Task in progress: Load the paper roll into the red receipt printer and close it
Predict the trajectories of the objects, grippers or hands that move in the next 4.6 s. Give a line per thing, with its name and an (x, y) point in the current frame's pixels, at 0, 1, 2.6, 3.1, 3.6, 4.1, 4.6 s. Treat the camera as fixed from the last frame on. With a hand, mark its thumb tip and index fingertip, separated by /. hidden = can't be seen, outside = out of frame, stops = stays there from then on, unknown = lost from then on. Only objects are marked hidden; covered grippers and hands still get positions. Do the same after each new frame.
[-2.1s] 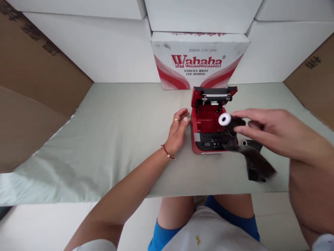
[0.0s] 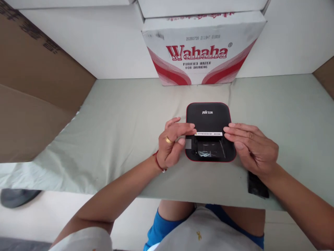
black paper roll with white core: (257, 183) (257, 183) (257, 183) (257, 165) (210, 142) (201, 130) (198, 130)
left hand: (182, 141)/(193, 129) (190, 144)/(185, 107) (188, 131)/(194, 118) (188, 131)/(195, 118) (183, 136)/(186, 117) (203, 166)/(213, 160) (206, 167)/(216, 159)
right hand: (235, 143)/(220, 138) (221, 171)/(210, 162) (242, 157)/(238, 149) (262, 164)/(256, 155) (216, 136)/(210, 128) (209, 124)/(204, 119) unknown

